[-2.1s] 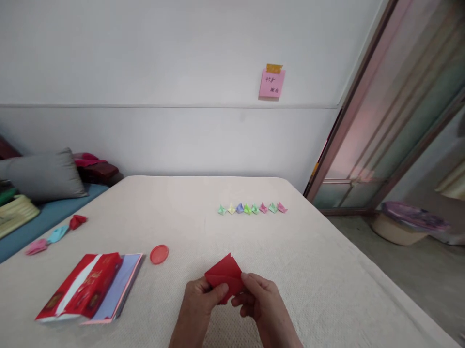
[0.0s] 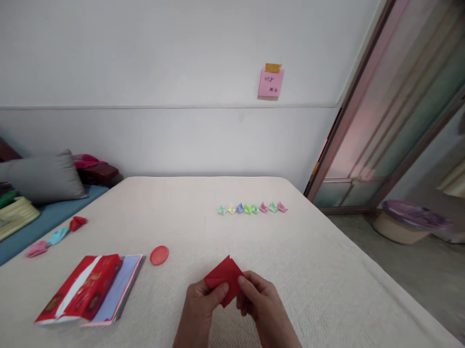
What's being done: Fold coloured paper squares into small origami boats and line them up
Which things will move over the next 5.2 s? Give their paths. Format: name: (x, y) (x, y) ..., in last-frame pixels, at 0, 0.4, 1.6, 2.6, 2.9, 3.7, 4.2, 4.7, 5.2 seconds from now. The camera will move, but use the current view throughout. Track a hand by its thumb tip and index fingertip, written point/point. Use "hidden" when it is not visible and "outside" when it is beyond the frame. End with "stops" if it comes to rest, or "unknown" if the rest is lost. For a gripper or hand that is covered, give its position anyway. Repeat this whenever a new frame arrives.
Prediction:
red folded origami paper: (227, 277) (227, 278) (233, 285) (233, 289) (234, 289) (230, 278) (232, 284) stops
left hand: (231, 282)/(230, 295) (232, 284)/(230, 300) (240, 291)/(246, 294) (223, 274)/(226, 297) (230, 282)/(232, 296) (228, 281)/(229, 283) (229, 282)/(224, 292) (227, 289)/(233, 293) (230, 290)/(233, 282)
right hand: (239, 273)/(237, 287) (238, 276)/(240, 290) (233, 286)/(238, 295) (232, 287)/(235, 295) (234, 286)/(237, 295) (238, 280)/(236, 284) (240, 286)/(248, 292) (243, 287)/(246, 287) (243, 290)/(241, 284)

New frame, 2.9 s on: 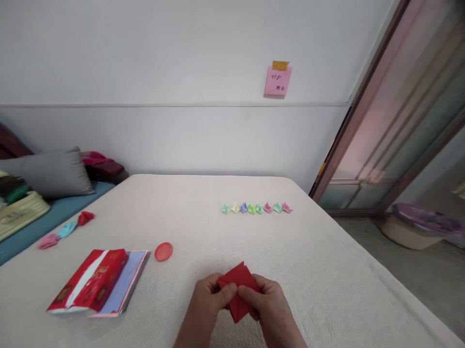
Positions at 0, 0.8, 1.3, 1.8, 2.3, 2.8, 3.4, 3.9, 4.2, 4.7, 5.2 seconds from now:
red folded origami paper: (239, 287) (235, 277) (237, 283) (238, 284) (238, 283) (237, 287) (234, 292) (239, 298) (239, 298) (238, 295) (233, 289)
left hand: (235, 280)/(236, 294) (233, 279)/(234, 281) (234, 281)/(228, 290) (232, 287)/(238, 291) (235, 289)/(238, 281) (236, 289)/(241, 287) (243, 297)/(245, 297) (237, 292)/(236, 303) (234, 284)/(231, 301) (235, 287)/(234, 300) (229, 278)/(227, 291)
right hand: (239, 285)/(242, 293) (243, 279)/(241, 283) (244, 285)/(252, 291) (247, 286)/(251, 286) (248, 289)/(246, 283) (252, 290)/(246, 294) (242, 290)/(241, 304) (241, 291)/(241, 308) (246, 293)/(246, 307) (247, 289)/(244, 299) (249, 282)/(250, 293)

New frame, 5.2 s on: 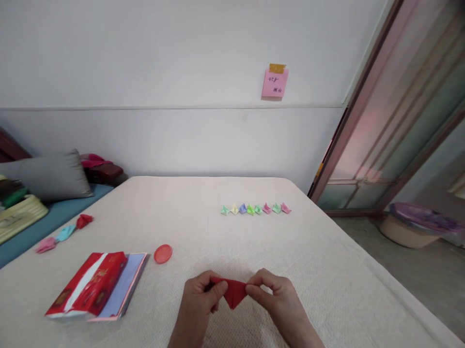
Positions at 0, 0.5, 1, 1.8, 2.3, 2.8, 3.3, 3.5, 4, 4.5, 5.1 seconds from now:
left hand: (228, 279)/(226, 293) (237, 291)/(241, 295) (234, 288)/(239, 293) (236, 285)/(241, 282) (232, 286)/(233, 281) (231, 285)/(228, 269) (236, 309)/(234, 269) (234, 299)/(232, 266) (233, 291)/(229, 281) (229, 279)/(231, 295) (225, 283)/(227, 293)
right hand: (248, 284)/(249, 294) (251, 280)/(247, 279) (250, 289)/(241, 286) (241, 289)/(247, 298) (244, 288)/(249, 298) (245, 283)/(251, 291) (244, 284)/(251, 289) (244, 284)/(248, 278) (241, 298)/(238, 276) (240, 282)/(241, 292) (241, 271)/(236, 295)

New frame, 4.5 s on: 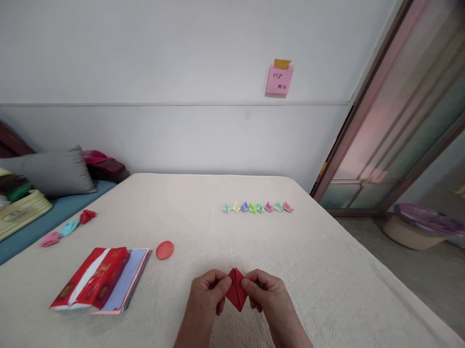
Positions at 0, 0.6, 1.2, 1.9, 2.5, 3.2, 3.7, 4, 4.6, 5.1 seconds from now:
red folded origami paper: (236, 289) (226, 292) (235, 286) (236, 285) (236, 289) (239, 281) (240, 283) (236, 289) (240, 282) (240, 282)
left hand: (231, 275)/(233, 291) (227, 280)/(228, 289) (240, 285)/(237, 294) (239, 290)/(239, 291) (231, 289)/(235, 287) (235, 285)/(231, 270) (236, 288)/(238, 293) (235, 284)/(236, 287) (233, 287)/(236, 285) (228, 289)/(234, 296)
right hand: (242, 278)/(242, 289) (243, 268)/(238, 292) (241, 283)/(242, 282) (245, 288)/(248, 292) (246, 288)/(250, 293) (247, 280)/(249, 274) (246, 283)/(251, 284) (241, 286)/(243, 288) (249, 293)/(249, 291) (252, 297)/(248, 294)

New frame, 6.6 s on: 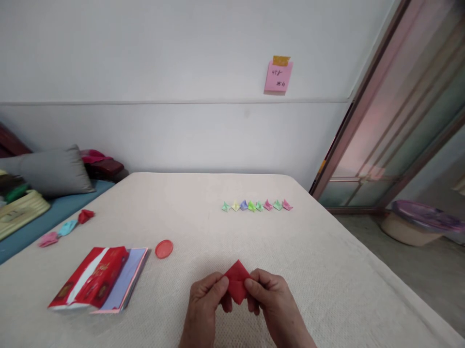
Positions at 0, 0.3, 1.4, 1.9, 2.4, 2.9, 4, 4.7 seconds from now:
red folded origami paper: (237, 281) (236, 281) (235, 276) (236, 274) (237, 284) (242, 293) (238, 287) (237, 289)
left hand: (227, 274)/(233, 300) (225, 271)/(232, 301) (229, 283)/(234, 284) (237, 286)/(234, 285) (233, 281)/(231, 282) (232, 289)/(238, 297) (238, 289)/(228, 278) (238, 290)/(228, 277)
right hand: (243, 277)/(247, 296) (243, 277)/(248, 296) (245, 272)/(247, 292) (237, 279)/(238, 286) (241, 285)/(242, 286) (248, 295)/(248, 296) (244, 288)/(244, 288) (246, 289)/(248, 296)

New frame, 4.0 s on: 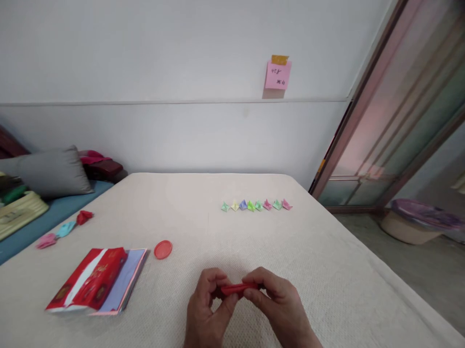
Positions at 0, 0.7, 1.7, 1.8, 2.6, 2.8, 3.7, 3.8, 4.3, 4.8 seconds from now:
red folded origami paper: (237, 288) (235, 290) (237, 290) (237, 290) (237, 292) (233, 294) (234, 297) (235, 299) (235, 286) (233, 285)
left hand: (236, 289)/(226, 279) (236, 291)/(226, 278) (235, 291)/(224, 275) (234, 290)/(223, 274) (238, 294)/(229, 283) (239, 295)/(231, 282) (239, 293)/(239, 307) (238, 291)/(237, 309) (244, 298)/(247, 308) (241, 294)/(244, 302)
right hand: (243, 289)/(243, 289) (245, 290)/(247, 297) (249, 285)/(246, 294) (252, 282)/(246, 290) (239, 293)/(240, 296) (240, 291)/(242, 300) (236, 292)/(241, 306) (234, 293)/(240, 308) (240, 282)/(242, 288) (242, 287)/(239, 290)

